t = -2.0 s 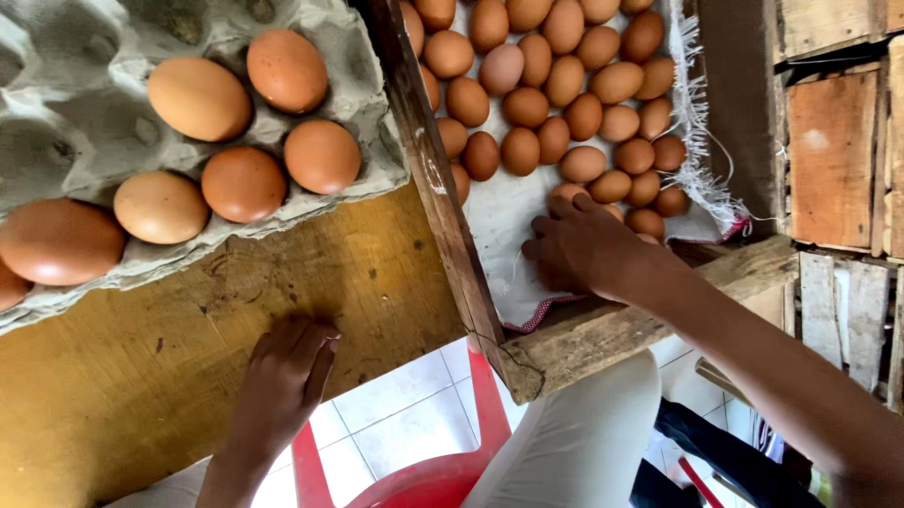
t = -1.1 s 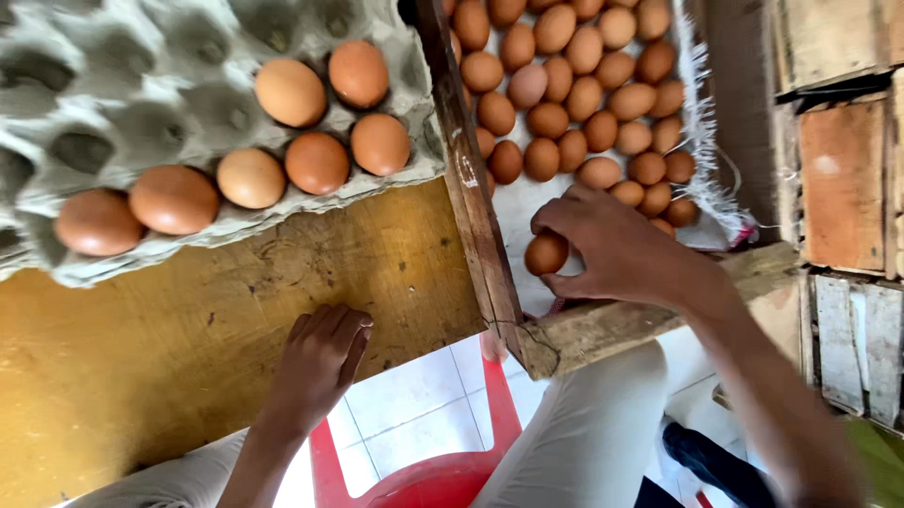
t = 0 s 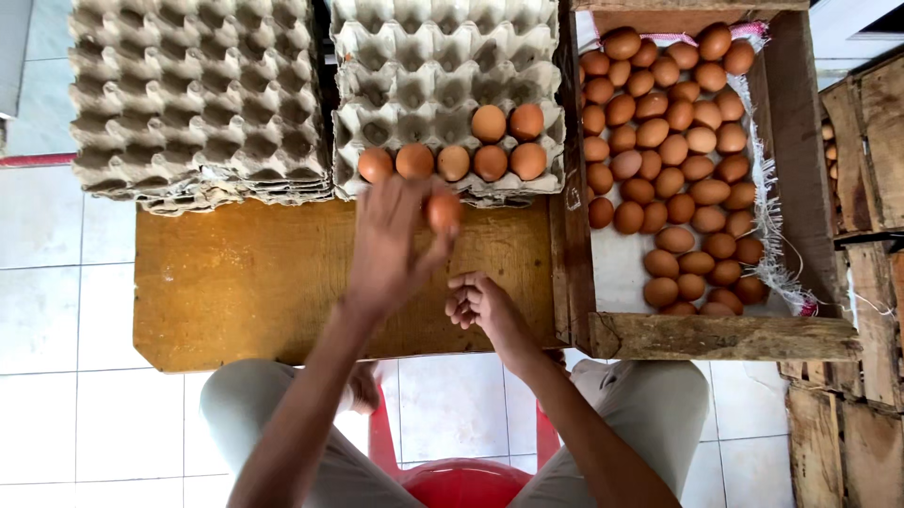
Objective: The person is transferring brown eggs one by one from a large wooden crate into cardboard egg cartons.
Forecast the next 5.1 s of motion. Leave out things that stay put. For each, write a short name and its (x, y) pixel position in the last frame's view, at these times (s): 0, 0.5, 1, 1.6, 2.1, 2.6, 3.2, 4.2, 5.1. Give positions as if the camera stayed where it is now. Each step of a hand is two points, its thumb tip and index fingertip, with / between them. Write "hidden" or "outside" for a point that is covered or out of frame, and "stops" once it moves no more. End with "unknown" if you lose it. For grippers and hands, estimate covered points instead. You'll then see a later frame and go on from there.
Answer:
reddish-brown egg: (442, 212) (451, 120) stops
brown egg: (660, 291) (660, 291) (660, 291) (660, 291) (660, 291) (661, 284) (657, 296) (659, 247) (480, 254)
left hand: (455, 226)/(440, 189) (459, 144)/(454, 103) (472, 126)/(470, 103) (493, 282)/(502, 282) (460, 268)/(469, 274) (466, 294)/(476, 296) (471, 298)/(481, 303) (485, 298)/(499, 293) (489, 273)/(480, 239)
right hand: (475, 275)/(446, 286) (457, 289)/(435, 297) (452, 300)/(439, 307) (464, 309)/(451, 304) (683, 232)/(668, 237) (655, 281)/(683, 270) (651, 298)/(672, 292) (650, 260)/(658, 235) (496, 238)/(477, 265)

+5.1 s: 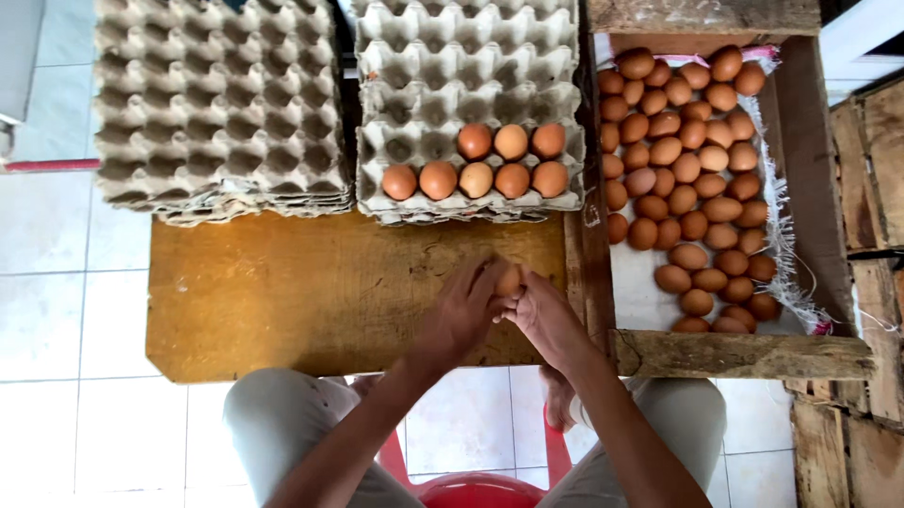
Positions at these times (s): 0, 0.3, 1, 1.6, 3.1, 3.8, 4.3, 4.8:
brown egg: (506, 278) (443, 181) (431, 137) (437, 141) stops
pale pinkish-brown egg: (729, 326) (729, 326) (729, 326) (729, 326) hidden (658, 258) (501, 266) (477, 243)
left hand: (517, 298)/(507, 263) (452, 195)/(442, 157) (441, 148)/(436, 118) (492, 266)/(501, 249) (491, 281)/(498, 280) (513, 285)/(524, 279) (509, 285)/(495, 246) (483, 259)/(479, 227)
right hand: (521, 262)/(502, 289) (498, 276)/(465, 286) (466, 285)/(441, 307) (464, 313)/(453, 319) (723, 327)/(724, 321) (669, 272)/(646, 248) (519, 256)/(503, 255) (512, 252)/(487, 264)

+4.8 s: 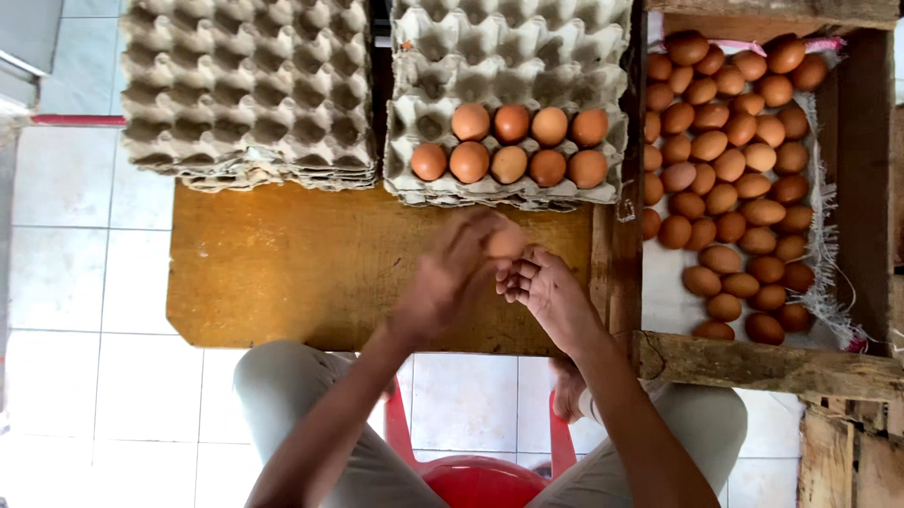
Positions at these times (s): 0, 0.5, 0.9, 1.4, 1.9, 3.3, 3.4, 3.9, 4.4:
pale pinkish-brown egg: (504, 241) (427, 122) stops
brown egg: (766, 268) (766, 268) (766, 268) (766, 268) (766, 268) (776, 267) (770, 268) (776, 266) (704, 281)
left hand: (509, 257)/(507, 224) (436, 149)/(431, 102) (435, 137)/(434, 95) (436, 133)/(435, 85) (507, 268)/(503, 273) (517, 318)/(513, 318) (516, 316)/(514, 317) (519, 315)/(516, 316) (544, 308)/(550, 292)
right hand: (537, 249)/(509, 259) (502, 268)/(485, 276) (490, 280)/(478, 288) (482, 286)/(471, 297) (490, 303)/(484, 305) (774, 276)/(801, 267) (769, 266)/(788, 265) (762, 269)/(786, 269) (738, 284)/(698, 259)

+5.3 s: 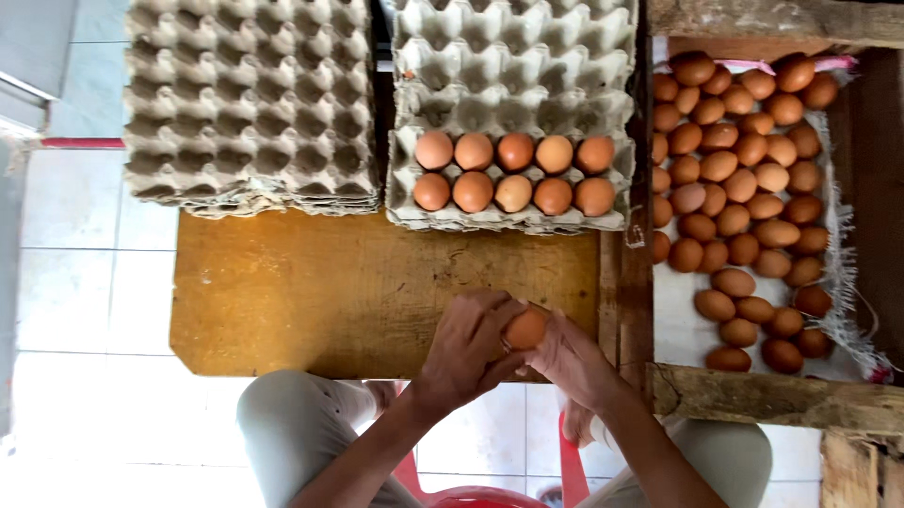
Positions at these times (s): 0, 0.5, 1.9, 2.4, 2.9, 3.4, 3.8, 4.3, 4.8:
brown egg: (524, 327) (428, 127) (438, 102) stops
light brown egg: (739, 332) (739, 332) (739, 332) (739, 332) (751, 331) (764, 330) (782, 309) (517, 324) (488, 290)
left hand: (531, 354)/(525, 303) (436, 147)/(424, 97) (528, 314)/(536, 314) (523, 327)/(535, 327) (521, 332)/(530, 332) (529, 327)/(543, 327) (552, 315)/(560, 314) (545, 365)/(519, 300) (502, 312)/(490, 270)
right hand: (556, 305)/(506, 310) (491, 330)/(473, 344) (543, 344)/(524, 339) (767, 302)/(776, 308) (725, 331)/(766, 300) (758, 328)/(788, 313) (804, 325)/(786, 292) (540, 313)/(524, 288) (522, 315)/(506, 322)

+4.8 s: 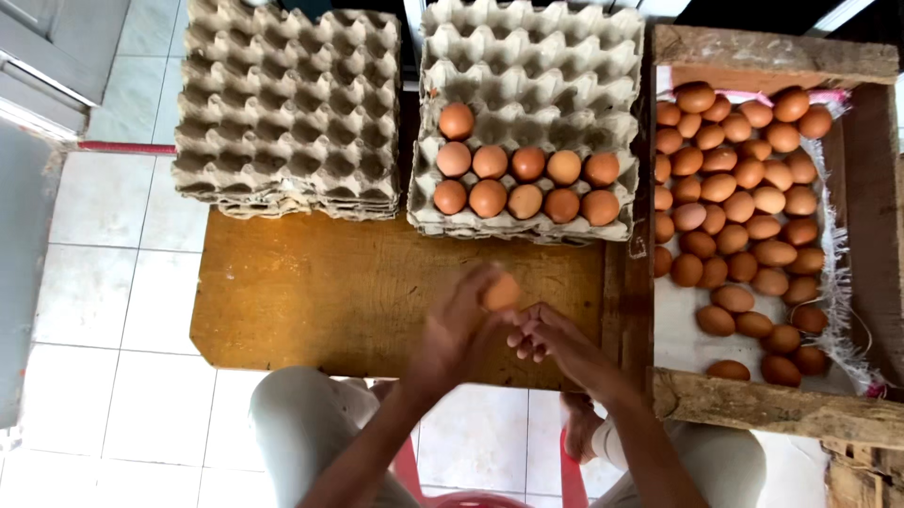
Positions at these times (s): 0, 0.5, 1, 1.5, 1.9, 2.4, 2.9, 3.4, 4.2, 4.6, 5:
light brown egg: (499, 292) (498, 116) (492, 130) (492, 131) (491, 127) stops
left hand: (511, 313)/(501, 273) (517, 122)/(520, 99) (498, 139)/(500, 118) (482, 122)/(503, 112) (510, 134)/(527, 104) (548, 324)/(546, 327) (554, 329)/(560, 332) (550, 326)/(555, 327) (530, 330)/(539, 324) (517, 335)/(537, 326) (527, 333)/(538, 328)
right hand: (528, 322)/(512, 330) (504, 341)/(500, 348) (504, 340)/(503, 348) (503, 340)/(500, 345) (503, 340)/(505, 346) (526, 344)/(524, 350) (580, 347)/(561, 345) (768, 292)/(739, 286) (721, 355)/(759, 346) (717, 360)/(752, 333) (724, 360)/(751, 327)

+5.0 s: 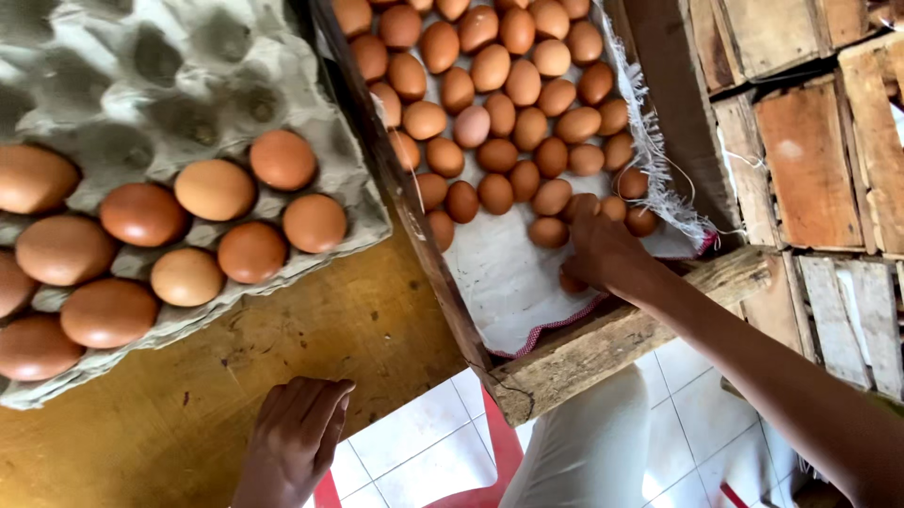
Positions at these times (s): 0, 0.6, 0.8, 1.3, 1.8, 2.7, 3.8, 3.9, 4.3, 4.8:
darker brown egg: (572, 278) (580, 249) (589, 249) (304, 429) (258, 445) outside (104, 131) (93, 133) stops
left hand: (340, 404)/(352, 387) (338, 408)/(350, 391) (344, 414)/(350, 405) outside/(240, 458) outside outside (35, 184)/outside (9, 279)/outside (340, 440)/(347, 421) (352, 414)/(365, 381)
right hand: (570, 277)/(582, 228) (578, 256)/(595, 247) (569, 274)/(585, 267) (300, 436)/(286, 394) (302, 399)/(288, 436) (294, 472)/(297, 454) (312, 464)/(325, 438) (313, 461)/(324, 437) (379, 389)/(389, 380) (378, 452)/(378, 454)

